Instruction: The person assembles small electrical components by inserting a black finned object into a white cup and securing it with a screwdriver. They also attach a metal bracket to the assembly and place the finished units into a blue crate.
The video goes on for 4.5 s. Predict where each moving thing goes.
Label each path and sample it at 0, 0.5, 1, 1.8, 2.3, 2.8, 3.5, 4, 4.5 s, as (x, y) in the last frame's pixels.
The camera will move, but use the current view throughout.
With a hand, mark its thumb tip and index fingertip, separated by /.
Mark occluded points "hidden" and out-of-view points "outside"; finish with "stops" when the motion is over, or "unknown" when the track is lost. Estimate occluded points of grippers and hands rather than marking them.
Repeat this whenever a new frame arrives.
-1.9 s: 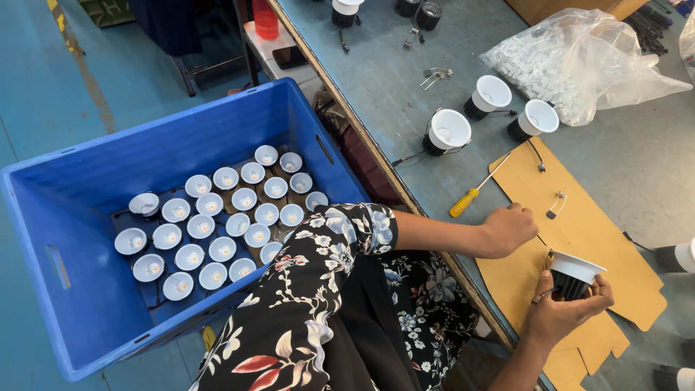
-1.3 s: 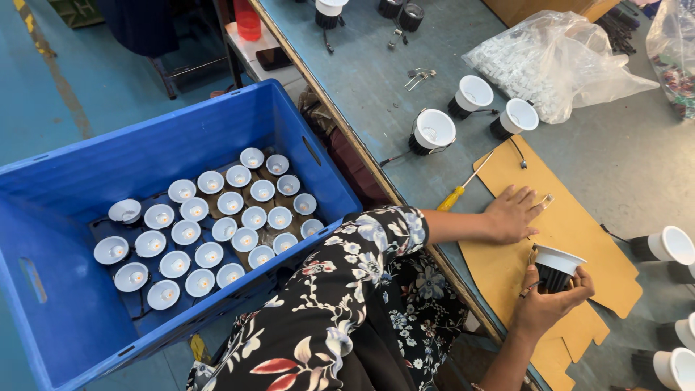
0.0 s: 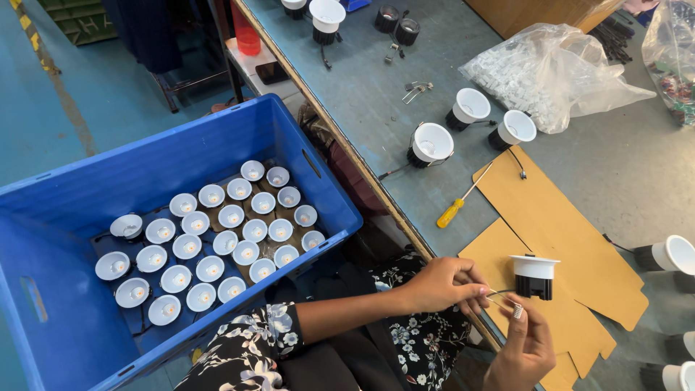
metal spring clip bracket: (515, 310) (522, 320) (476, 311) (471, 315) hidden hidden hidden hidden hidden
left hand: (483, 287)/(485, 289) (488, 322)/(484, 312) (479, 322)/(479, 307) (466, 304)/(480, 295) (494, 333)/(497, 324) (504, 343)/(501, 341) (509, 356)/(507, 350) (509, 346)/(502, 342) (502, 331)/(496, 327)
right hand: (522, 312)/(519, 302) (522, 330)/(508, 324) (473, 325)/(471, 314) (487, 332)/(493, 320) (487, 337)/(484, 328) (503, 348)/(494, 343) (516, 359)/(505, 355) (506, 355)/(495, 349) (483, 340)/(481, 329)

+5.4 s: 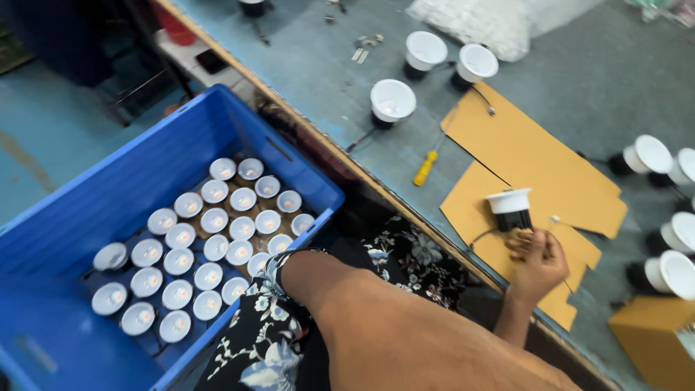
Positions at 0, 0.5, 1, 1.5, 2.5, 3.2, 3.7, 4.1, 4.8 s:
white downlight cup with black finned heat sink: (510, 210) (510, 210) (509, 211) (503, 210) (487, 195) (487, 200) (496, 215) (502, 214) (505, 220)
metal spring clip bracket: (552, 222) (546, 219) (539, 234) (538, 236) (538, 237) (533, 237) (549, 240) (536, 234) (539, 236)
left hand: outside (546, 356)/(571, 326) (506, 212)/(509, 180) (504, 221)/(505, 191) (488, 201)/(488, 169) (495, 215)/(492, 182) (483, 234)/(503, 222) (483, 228)/(510, 197) (484, 232)/(514, 207)
right hand: (539, 229)/(532, 229) (535, 227)/(531, 220) (530, 241)/(534, 232) (524, 240)/(529, 237) (528, 238)/(520, 234) (525, 240)/(519, 234) (537, 244)/(535, 236) (524, 237)/(523, 231) (526, 239)/(524, 231)

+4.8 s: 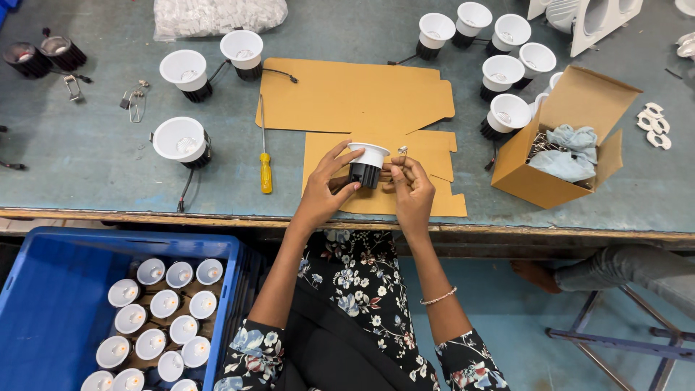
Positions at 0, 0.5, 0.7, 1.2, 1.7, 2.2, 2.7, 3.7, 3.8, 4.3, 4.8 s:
metal spring clip bracket: (403, 155) (402, 157) (400, 156) (397, 157) (401, 155) (401, 154) (402, 158) (377, 192) (381, 193) (406, 174) (414, 161)
left hand: (358, 186)/(363, 150) (357, 186)/(362, 152) (357, 188)/(360, 153) (357, 187)/(359, 152) (359, 184)/(362, 150) (361, 182)/(361, 148) (362, 187)/(349, 145) (349, 195)/(358, 161) (355, 197)/(364, 165) (386, 185)/(391, 153) (379, 176)/(361, 134)
right hand: (395, 166)/(392, 159) (393, 166)/(390, 160) (391, 167)/(390, 161) (389, 168)/(388, 162) (391, 166)/(389, 160) (393, 165)/(391, 160) (394, 170)/(392, 164) (378, 204)/(367, 200) (381, 206)/(369, 201) (402, 195)/(397, 183) (407, 176)/(403, 172)

